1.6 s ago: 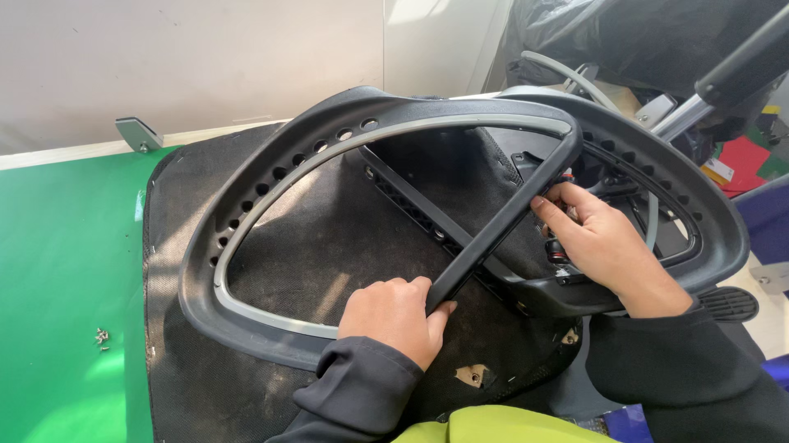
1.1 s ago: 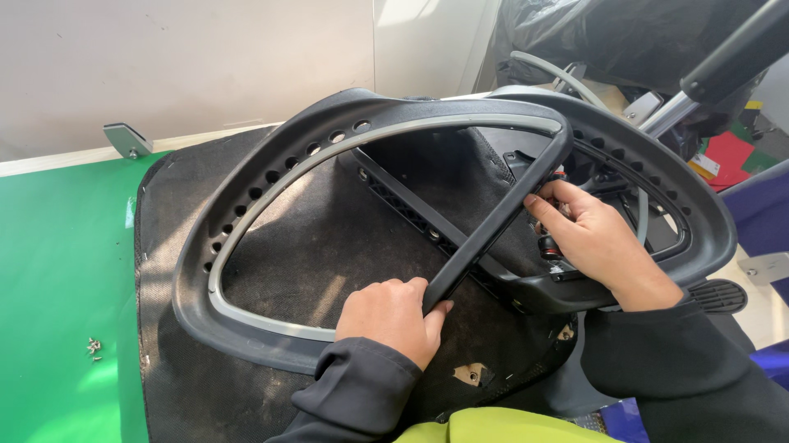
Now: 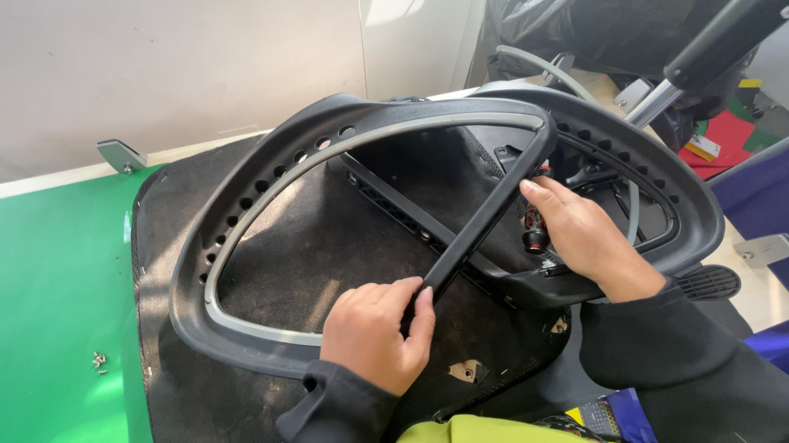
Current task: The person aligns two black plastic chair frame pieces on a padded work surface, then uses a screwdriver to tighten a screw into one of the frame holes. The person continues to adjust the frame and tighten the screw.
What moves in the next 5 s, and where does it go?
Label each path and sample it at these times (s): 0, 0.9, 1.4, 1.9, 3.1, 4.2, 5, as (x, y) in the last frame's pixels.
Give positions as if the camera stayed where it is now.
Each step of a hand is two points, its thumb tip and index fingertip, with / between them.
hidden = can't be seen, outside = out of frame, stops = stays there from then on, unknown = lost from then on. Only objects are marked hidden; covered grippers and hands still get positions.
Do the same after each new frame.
black plastic armrest frame with gray trim: (351, 229) (368, 238) (402, 226) (399, 215) (392, 197) (354, 206) (417, 196)
screwdriver with red and black handle: (536, 209) (549, 205) (581, 190) (596, 148) (536, 178) (572, 171) (576, 162)
left hand: (428, 294)/(420, 285) (247, 312)/(200, 317) (253, 285)/(263, 297) (262, 303)/(275, 291) (388, 317)/(379, 297) (293, 337)/(299, 316) (347, 299)/(366, 292)
right hand: (536, 184)/(526, 182) (515, 192)/(521, 191) (556, 173)/(550, 165) (546, 188)/(553, 159) (512, 193)/(510, 207) (588, 153)/(531, 158) (510, 206)/(530, 167)

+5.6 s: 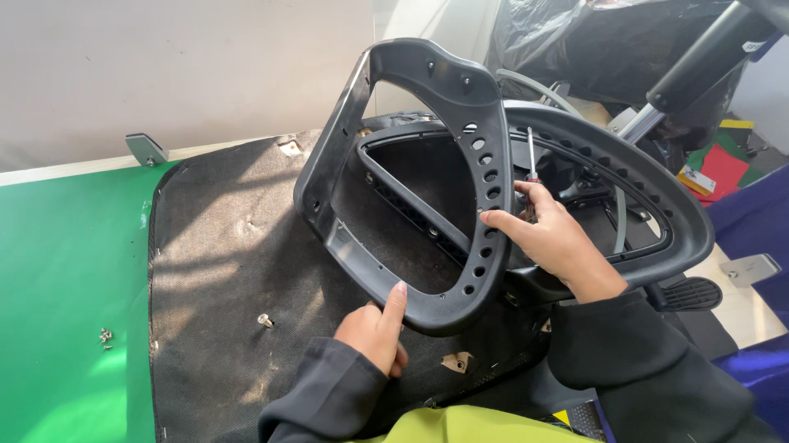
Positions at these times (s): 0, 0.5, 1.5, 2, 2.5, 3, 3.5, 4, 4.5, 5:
black plastic armrest frame with gray trim: (409, 185) (408, 184) (412, 185) (412, 186) (407, 189) (399, 212) (373, 219) (359, 213) stops
black plastic armrest frame: (547, 203) (547, 203) (547, 203) (547, 203) (547, 203) (547, 203) (547, 203) (547, 203) (541, 196) (576, 180)
screwdriver with red and black handle: (533, 182) (531, 178) (534, 181) (536, 182) (531, 185) (516, 189) (550, 179) (760, 224) (676, 288) (683, 279)
left hand: (400, 286)/(395, 336) (316, 273)/(244, 231) (269, 309)/(239, 246) (275, 322)/(229, 257) (321, 239)/(292, 227) (285, 218)/(311, 225) (274, 263)/(295, 258) (268, 275)/(287, 269) stops
right hand: (488, 216)/(511, 187) (487, 214)/(511, 186) (489, 213)/(512, 190) (490, 213)/(511, 192) (485, 216)/(517, 195) (492, 226)/(491, 194) (532, 215)/(544, 188) (708, 205)/(719, 230) (687, 232)/(666, 239) (705, 236)/(686, 218)

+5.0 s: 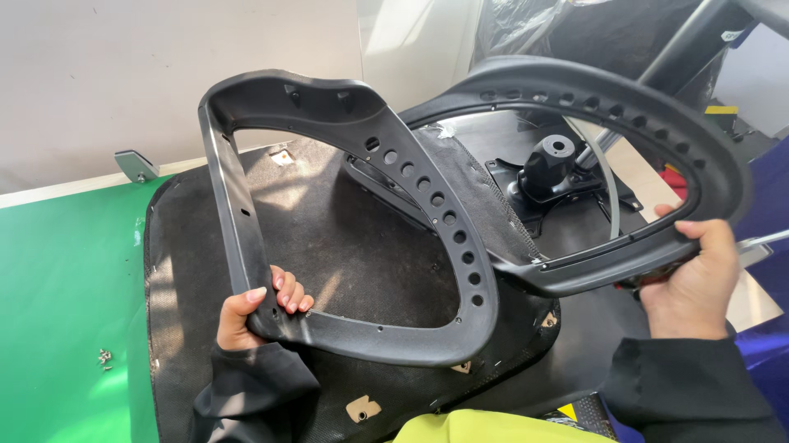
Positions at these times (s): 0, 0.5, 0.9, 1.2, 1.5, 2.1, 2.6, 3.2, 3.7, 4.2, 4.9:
black plastic armrest frame with gray trim: (343, 221) (354, 227) (362, 239) (364, 239) (369, 249) (368, 244) (370, 244) (422, 243) (423, 248) (414, 246) (378, 264)
black plastic armrest frame: (561, 178) (619, 149) (643, 144) (644, 145) (645, 158) (639, 194) stops
screwdriver with red and black handle: (672, 271) hidden hidden hidden hidden (681, 316) (667, 297) (645, 265) (498, 288) (499, 327) (513, 324)
left hand: (256, 295)/(275, 283) (271, 295)/(284, 284) (275, 287)/(290, 282) (277, 287)/(291, 281) (273, 283)/(291, 282) (273, 281)/(290, 281) (271, 272)/(292, 274) (390, 307)/(351, 300) (384, 349)/(375, 325) (324, 240)/(291, 239) (283, 295)/(272, 281)
right hand: (690, 227)/(671, 211) (770, 215)/(749, 198) (786, 231)/(769, 211) outside/(776, 230) (783, 253)/(774, 241) (763, 279)/(779, 278) (773, 251)/(777, 258) (607, 253)/(625, 268) (475, 304)/(491, 293) (481, 336)/(493, 326) (489, 324)/(496, 321)

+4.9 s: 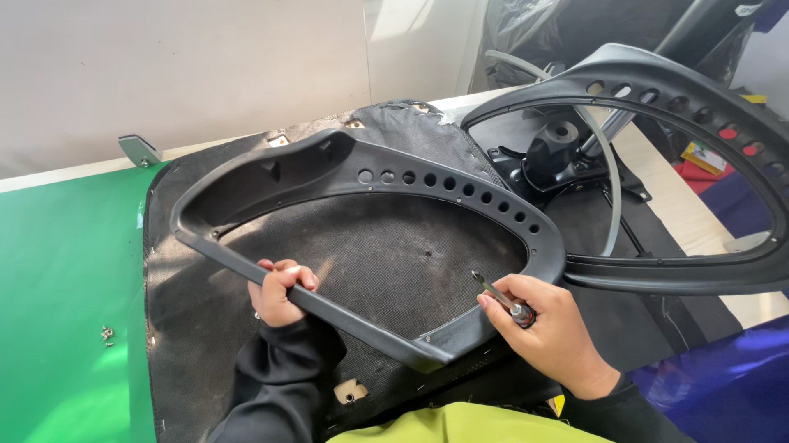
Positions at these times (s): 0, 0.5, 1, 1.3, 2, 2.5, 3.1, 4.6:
black plastic armrest frame with gray trim: (376, 244) (368, 242) (382, 249) (383, 247) (387, 250) (382, 250) (389, 262) (412, 293)
screwdriver with red and black handle: (508, 304) (511, 255) (536, 215) (573, 241) (523, 268) (566, 256) (578, 250) (557, 252)
left hand: (284, 272)/(273, 259) (288, 282)/(285, 280) (342, 304)/(366, 353) (332, 287)/(336, 303) (293, 247)/(252, 231) (276, 263)/(266, 271) (253, 318)/(254, 256) (326, 251)/(368, 252)
right hand: (484, 303)/(491, 300) (494, 269)/(494, 258) (510, 236)/(508, 229) (556, 214)/(572, 201) (525, 232)/(485, 241) (554, 248)/(559, 234) (564, 251)/(565, 231) (540, 245)/(549, 225)

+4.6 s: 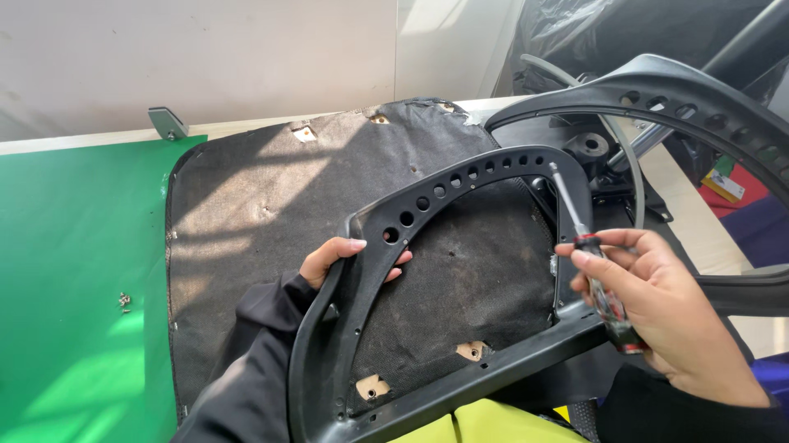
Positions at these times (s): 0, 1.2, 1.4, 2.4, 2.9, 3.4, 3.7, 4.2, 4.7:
screwdriver with red and black handle: (594, 265) (548, 224) (543, 240) (480, 197) (478, 211) (470, 212) (467, 214) (457, 217) (450, 212)
left hand: (357, 244)/(396, 248) (331, 219)/(384, 229) (331, 218)/(382, 226) (339, 217)/(383, 229) (340, 218)/(384, 230) (339, 217)/(383, 228) (338, 217)/(383, 228) stops
right hand: (579, 257)/(586, 238) (564, 261)/(572, 239) (595, 249)/(599, 224) (495, 199)/(529, 153) (488, 212)/(526, 166) (483, 213)/(519, 167) (484, 214)/(520, 169) (468, 222)/(500, 172) (466, 212)/(491, 160)

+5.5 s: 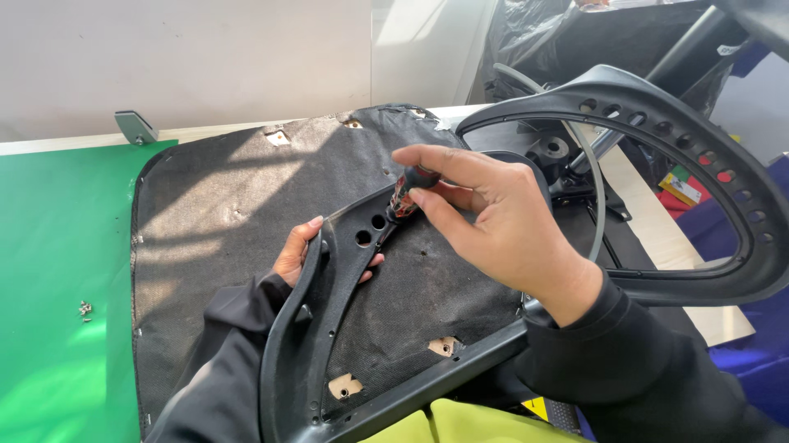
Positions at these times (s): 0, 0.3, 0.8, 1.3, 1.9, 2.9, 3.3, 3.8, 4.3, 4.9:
screwdriver with red and black handle: (403, 203) (383, 218) (390, 209) (395, 201) (403, 197) (404, 181) (403, 188) (411, 185) (396, 195) (402, 192)
left hand: (318, 218)/(363, 223) (319, 216)/(367, 222) (317, 216)/(365, 224) (333, 221)/(350, 248) (381, 164)/(393, 161) (396, 197)/(412, 161) (398, 203)/(392, 153) (392, 211)/(410, 149) (392, 213)/(406, 180) (399, 228)/(414, 190)
right hand: (416, 202)/(397, 152) (386, 214)/(367, 175) (387, 213)/(378, 154) (394, 209)/(391, 156) (406, 194)/(407, 145) (413, 191)/(412, 137) (406, 196)/(403, 151) (425, 184)/(419, 133) (405, 196)/(398, 158) (410, 199)/(404, 154)

